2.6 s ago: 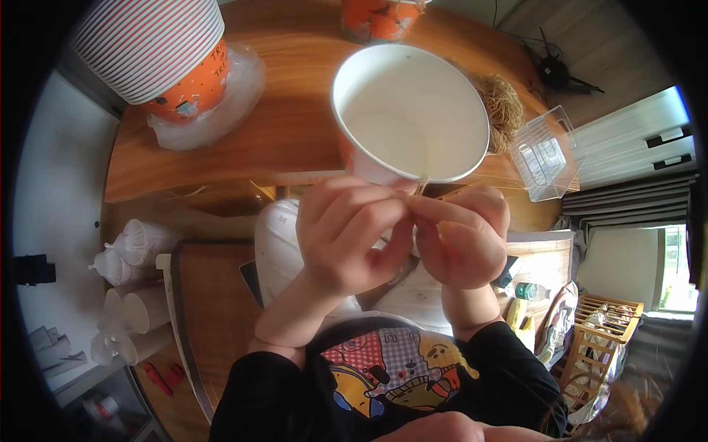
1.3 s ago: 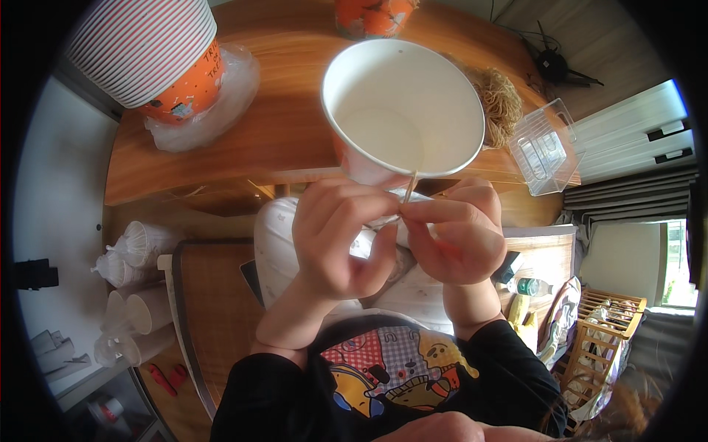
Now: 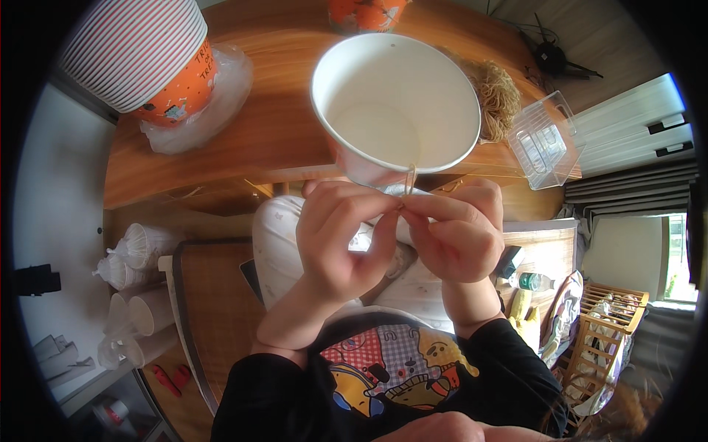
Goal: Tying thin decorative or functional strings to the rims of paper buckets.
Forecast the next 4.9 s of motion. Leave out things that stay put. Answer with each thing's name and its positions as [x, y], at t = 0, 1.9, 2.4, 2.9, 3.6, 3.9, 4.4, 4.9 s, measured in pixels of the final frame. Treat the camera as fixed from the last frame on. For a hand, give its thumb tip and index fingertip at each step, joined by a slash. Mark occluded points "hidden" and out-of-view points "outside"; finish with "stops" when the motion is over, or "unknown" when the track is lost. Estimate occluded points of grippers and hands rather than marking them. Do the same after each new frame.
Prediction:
left hand: [387, 212]/[392, 205] [389, 210]/[391, 201] [392, 210]/[391, 200] [389, 201]/[394, 190] [396, 198]/[394, 192] [399, 203]/[397, 194] [388, 197]/[394, 198] [375, 193]/[382, 191]
right hand: [399, 210]/[436, 226] [408, 211]/[451, 216] [416, 202]/[449, 205] [410, 194]/[421, 193] [410, 194]/[423, 194] [409, 205]/[426, 201] [399, 220]/[407, 206] [393, 214]/[403, 206]

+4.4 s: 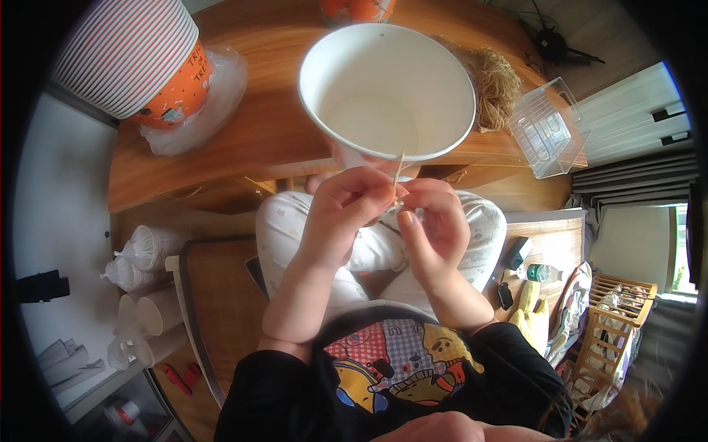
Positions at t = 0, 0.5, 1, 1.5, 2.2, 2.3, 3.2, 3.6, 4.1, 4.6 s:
left hand: [384, 189]/[391, 189] [372, 185]/[379, 183] [384, 187]/[389, 185] [391, 186]/[392, 181] [391, 188]/[397, 183] [391, 192]/[400, 191] [395, 203]/[405, 200] [399, 208]/[410, 208] [389, 191]/[402, 201] [375, 182]/[397, 204]
right hand: [397, 212]/[405, 197] [391, 207]/[400, 197] [399, 200]/[409, 195] [421, 189]/[416, 188] [438, 208]/[418, 181] [431, 205]/[411, 180] [419, 186]/[400, 173] [419, 186]/[400, 174] [415, 208]/[418, 188] [408, 206]/[411, 189]

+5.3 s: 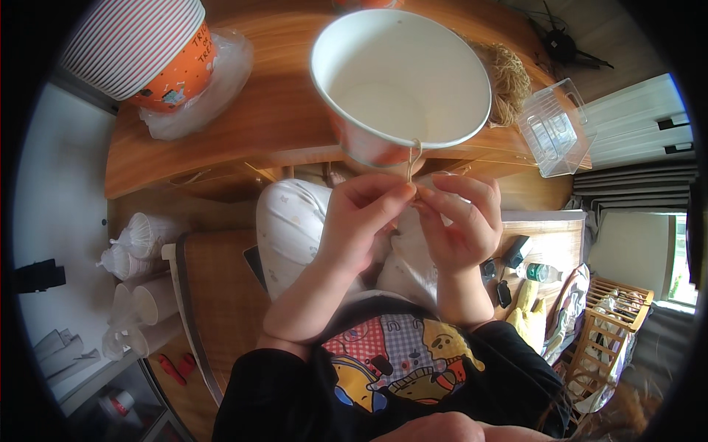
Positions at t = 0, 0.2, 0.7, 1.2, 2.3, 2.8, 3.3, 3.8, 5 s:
left hand: [400, 189]/[410, 187] [404, 184]/[412, 180] [395, 181]/[404, 184] [404, 196]/[410, 192] [406, 208]/[414, 209] [402, 203]/[413, 200] [398, 189]/[419, 194] [396, 187]/[419, 188] [402, 190]/[408, 195]
right hand: [413, 201]/[426, 189] [412, 201]/[426, 192] [410, 201]/[427, 192] [441, 200]/[433, 187] [424, 174]/[407, 176] [443, 190]/[407, 181] [427, 210]/[429, 198] [426, 200]/[428, 191] [416, 200]/[425, 192]

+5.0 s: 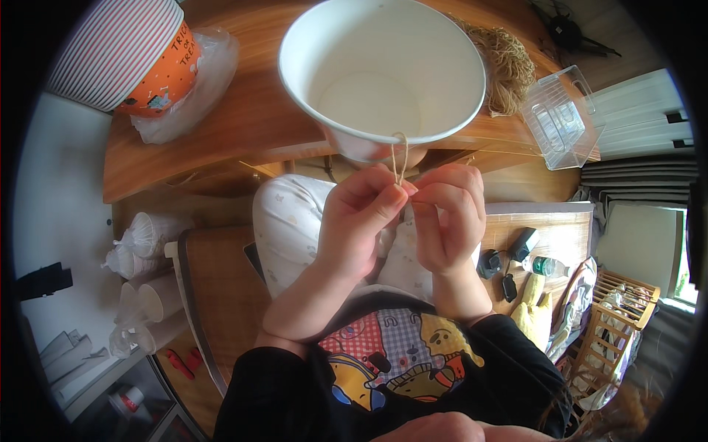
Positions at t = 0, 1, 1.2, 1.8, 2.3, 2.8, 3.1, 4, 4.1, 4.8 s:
left hand: [391, 188]/[399, 193] [391, 189]/[403, 183] [394, 193]/[406, 181] [396, 195]/[403, 188] [403, 196]/[409, 186] [402, 189]/[404, 176] [402, 190]/[403, 173] [388, 181]/[414, 179] [383, 184]/[410, 181] [403, 214]/[409, 202]
right hand: [409, 197]/[418, 190] [402, 201]/[414, 185] [404, 201]/[413, 190] [404, 203]/[409, 193] [405, 199]/[414, 194] [399, 188]/[414, 188] [400, 186]/[413, 185] [398, 218]/[405, 205] [400, 219]/[408, 208] [405, 224]/[415, 216]

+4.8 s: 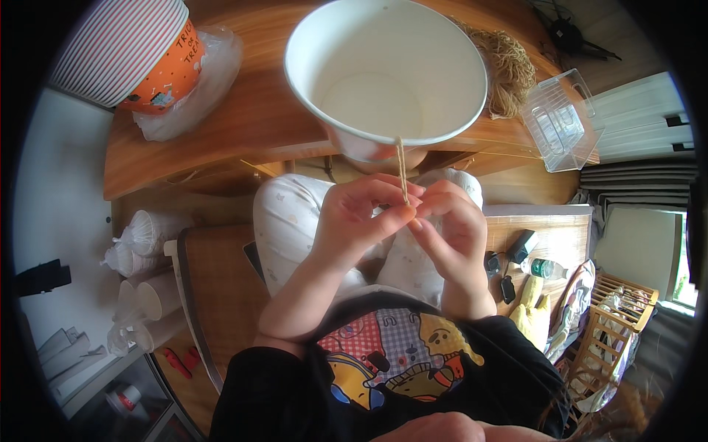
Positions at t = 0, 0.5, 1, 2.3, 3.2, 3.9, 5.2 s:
thin tan twine string: [404, 177] [404, 194] [396, 201] [390, 204] [388, 204] [396, 199] [405, 229]
left hand: [404, 214]/[410, 202] [391, 184]/[405, 175] [375, 161]/[399, 154] [374, 150]/[399, 144] [383, 136]/[398, 139] [365, 139]/[403, 142] [375, 159]/[375, 152]
right hand: [407, 223]/[416, 216] [403, 239]/[410, 232] [401, 249]/[402, 246] [392, 265]/[392, 263] [387, 269]/[386, 267] [390, 267]/[391, 267] [411, 307]/[416, 303]

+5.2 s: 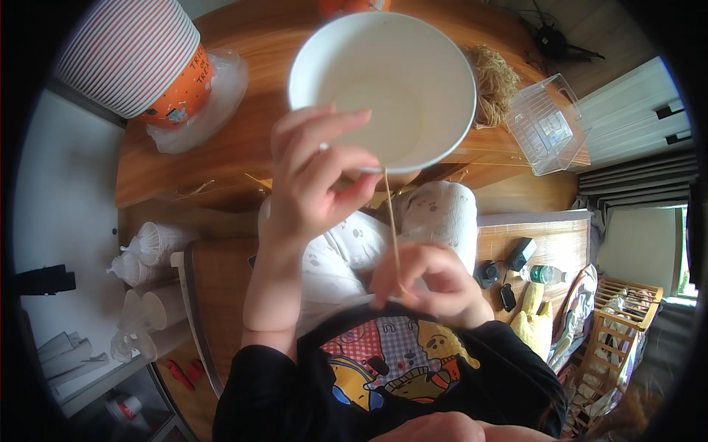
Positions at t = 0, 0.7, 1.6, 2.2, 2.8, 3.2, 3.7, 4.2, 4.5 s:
orange paper bucket with white interior: [382, 95] [417, 302] [433, 130] [422, 114] [418, 109] stops
thin tan twine string: [393, 230] hidden [422, 132] [401, 115] [475, 140] [495, 160] [486, 158] [491, 148] [490, 150]
left hand: [365, 169]/[364, 162] [353, 339]/[349, 339] [350, 243]/[376, 263] [411, 210]/[433, 216] [388, 203]/[421, 184] [379, 217]/[406, 224] [417, 257]/[424, 249] [406, 265]/[425, 235] [412, 265]/[435, 238]
right hand: [400, 301]/[405, 297] [536, 261]/[509, 265] [443, 235]/[423, 209] [418, 213]/[391, 179] [476, 192]/[454, 183] [499, 182]/[484, 173] [435, 248]/[483, 228] [415, 239]/[425, 225] [420, 250]/[447, 233]

